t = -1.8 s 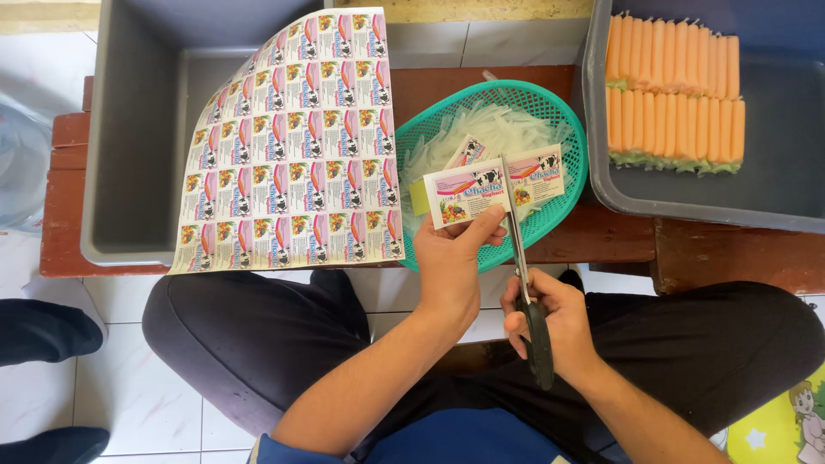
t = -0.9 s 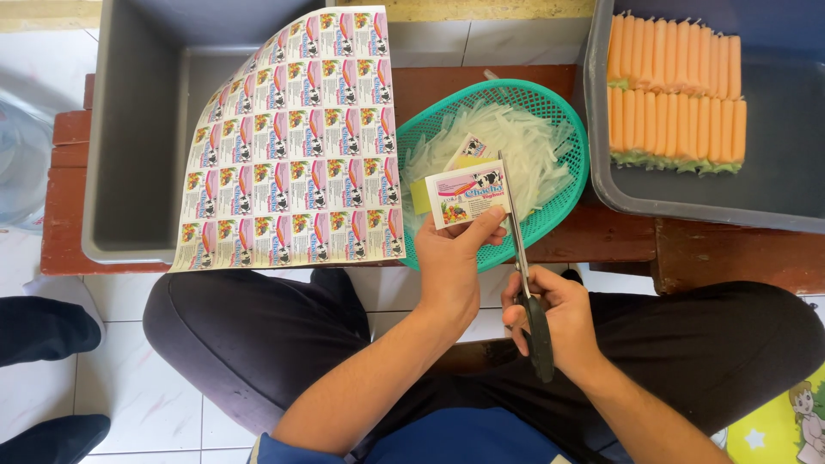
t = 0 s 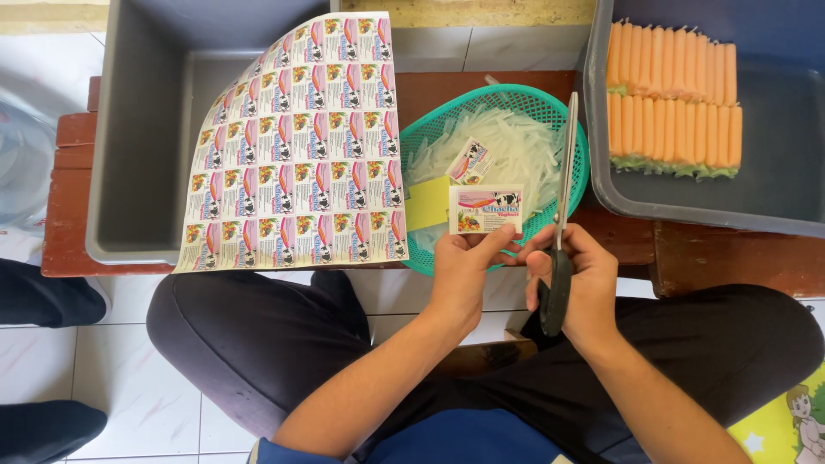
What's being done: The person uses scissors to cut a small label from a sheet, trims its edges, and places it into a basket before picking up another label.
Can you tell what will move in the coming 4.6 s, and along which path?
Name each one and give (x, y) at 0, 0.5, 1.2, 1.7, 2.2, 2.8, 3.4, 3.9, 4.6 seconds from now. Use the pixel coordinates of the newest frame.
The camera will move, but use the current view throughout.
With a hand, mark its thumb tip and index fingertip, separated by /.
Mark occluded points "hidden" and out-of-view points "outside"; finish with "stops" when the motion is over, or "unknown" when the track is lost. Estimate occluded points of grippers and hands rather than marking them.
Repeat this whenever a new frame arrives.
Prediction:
black-handled scissors: (561, 232) (574, 215) (567, 213) (570, 236) (580, 216) (532, 283) (535, 294) (538, 284) (544, 280)
small printed yoghurt label: (486, 210) (503, 213) (509, 204) (512, 192) (520, 207) (486, 159) (479, 148) (489, 160) (497, 167)
left hand: (507, 227)/(511, 221) (505, 241)/(507, 228) (505, 222)/(511, 223) (506, 211)/(504, 202) (525, 238)/(525, 234) (509, 188)/(507, 176) (507, 181)/(495, 163) (513, 193)/(489, 166) (520, 200)/(483, 165)
right hand: (534, 250)/(536, 244) (535, 237)/(547, 227) (528, 234)/(539, 227) (533, 258)/(545, 250) (537, 239)/(551, 228) (514, 324)/(514, 303) (529, 343)/(514, 308) (532, 339)/(516, 301) (542, 338)/(520, 296)

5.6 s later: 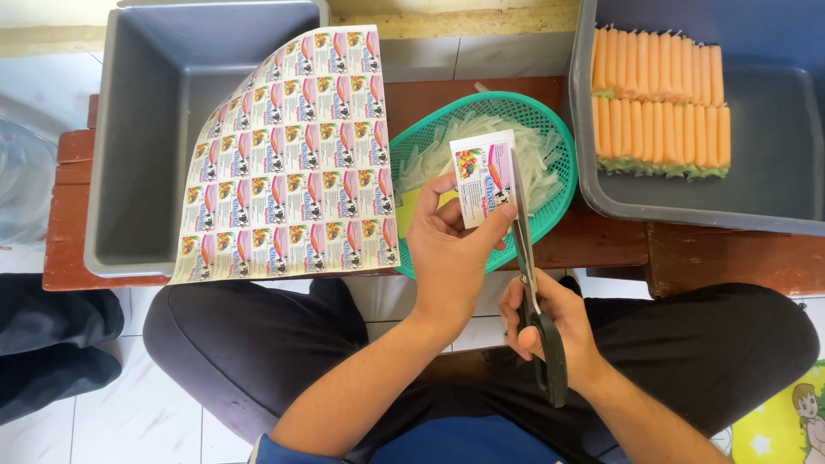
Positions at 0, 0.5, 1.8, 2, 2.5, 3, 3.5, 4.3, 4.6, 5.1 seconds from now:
right hand: (528, 340)/(514, 307) (527, 340)/(515, 308) (526, 338)/(515, 308) (526, 336)/(515, 308) (530, 334)/(517, 309) (530, 330)/(519, 309) (529, 333)/(516, 307) (525, 324)/(519, 311) (522, 322)/(519, 310) (527, 328)/(517, 308)

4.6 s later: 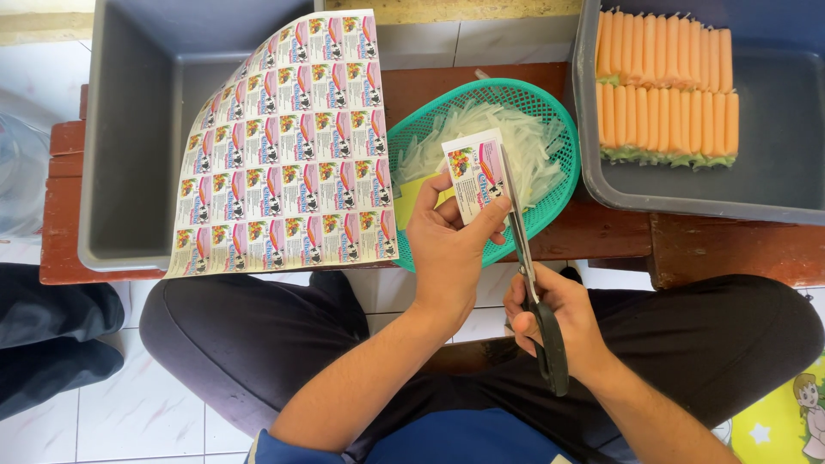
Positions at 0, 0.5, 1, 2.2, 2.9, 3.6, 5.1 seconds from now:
left hand: (506, 201)/(475, 175) (504, 199)/(473, 172) (502, 200)/(469, 172) (502, 201)/(473, 172) (500, 203)/(472, 176) (499, 203)/(471, 178) (482, 181)/(492, 182)

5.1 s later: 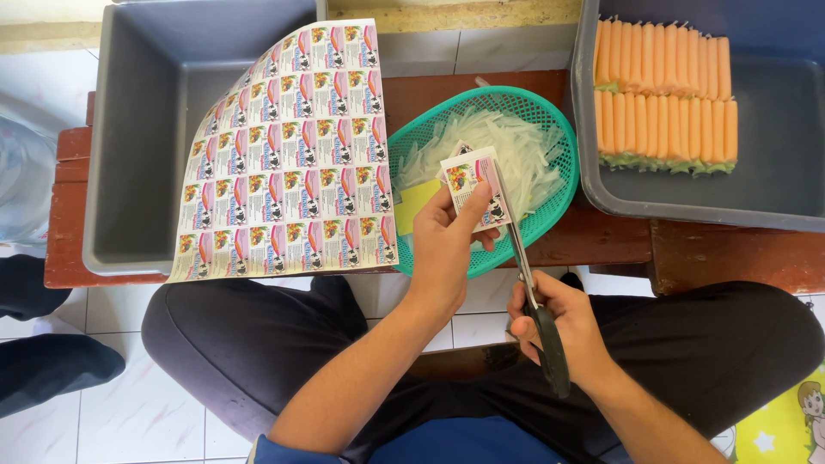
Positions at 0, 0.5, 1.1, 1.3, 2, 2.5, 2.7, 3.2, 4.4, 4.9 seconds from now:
black-handled scissors: (531, 286) (529, 289) (528, 287) (528, 288) (525, 286) (526, 286) (526, 285) (525, 283) (528, 278) (552, 259)
small printed yoghurt label: (474, 191) (471, 193) (470, 194) (469, 194) (468, 193) (472, 195) (470, 195) (470, 196) (473, 212) (456, 189)
left hand: (483, 187)/(492, 189) (483, 186)/(487, 190) (484, 187)/(489, 194) (482, 187)/(488, 195) (481, 186)/(486, 192) (486, 191)/(488, 196) (484, 190)/(487, 196) (486, 190)/(492, 197) (484, 208)/(488, 203) (457, 193)/(465, 184)
right hand: (515, 322)/(516, 309) (516, 324)/(513, 311) (514, 323)/(515, 313) (512, 323)/(516, 314) (510, 323)/(512, 312) (506, 319)/(514, 313) (508, 320)/(511, 313) (508, 316)/(509, 305) (515, 313)/(510, 297) (546, 297)/(536, 279)

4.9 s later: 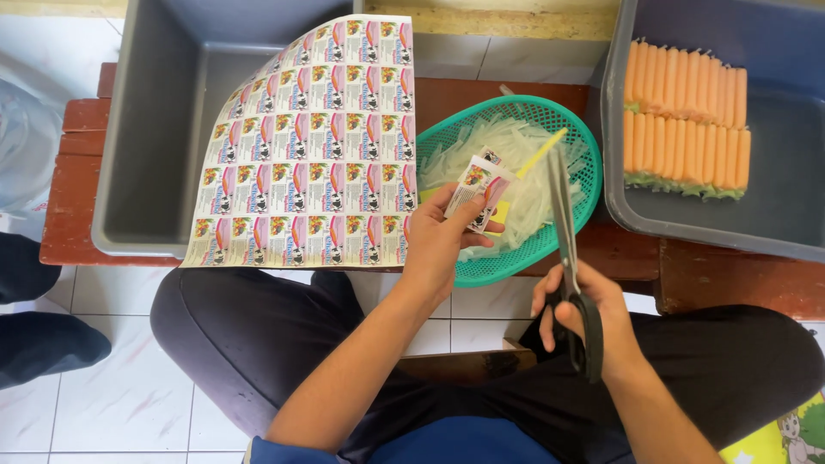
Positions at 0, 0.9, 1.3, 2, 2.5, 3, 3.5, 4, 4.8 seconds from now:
black-handled scissors: (570, 271) (576, 197) (575, 202) (578, 281) (546, 330) (549, 332) (554, 315) (556, 304) (556, 301)
small printed yoghurt label: (478, 195) (503, 212) (506, 213) (480, 190) (472, 182) (476, 187) (486, 197) (496, 210) (499, 214)
left hand: (480, 198)/(487, 190) (494, 218)/(488, 193) (520, 232)/(517, 222) (501, 204)/(491, 193) (500, 197)/(480, 182) (503, 202)/(483, 187) (514, 211)/(492, 185) (526, 223)/(506, 199) (529, 224)/(509, 205)
right hand: (564, 307)/(551, 290) (535, 224)/(552, 212) (533, 228)/(548, 217) (564, 320)/(557, 301) (552, 385)/(533, 358) (559, 392)/(537, 362) (561, 374)/(536, 339) (558, 358)/(534, 325) (560, 357)/(535, 322)

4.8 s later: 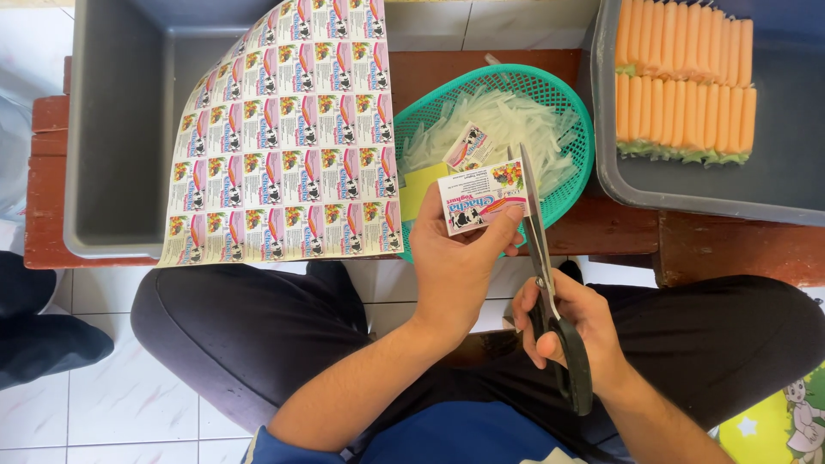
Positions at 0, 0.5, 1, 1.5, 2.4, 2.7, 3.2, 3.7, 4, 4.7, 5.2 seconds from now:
right hand: (551, 347)/(528, 307) (551, 345)/(527, 307) (551, 344)/(527, 306) (551, 338)/(527, 306) (545, 332)/(527, 308) (541, 330)/(529, 306) (541, 330)/(528, 306) (539, 328)/(528, 307) stops

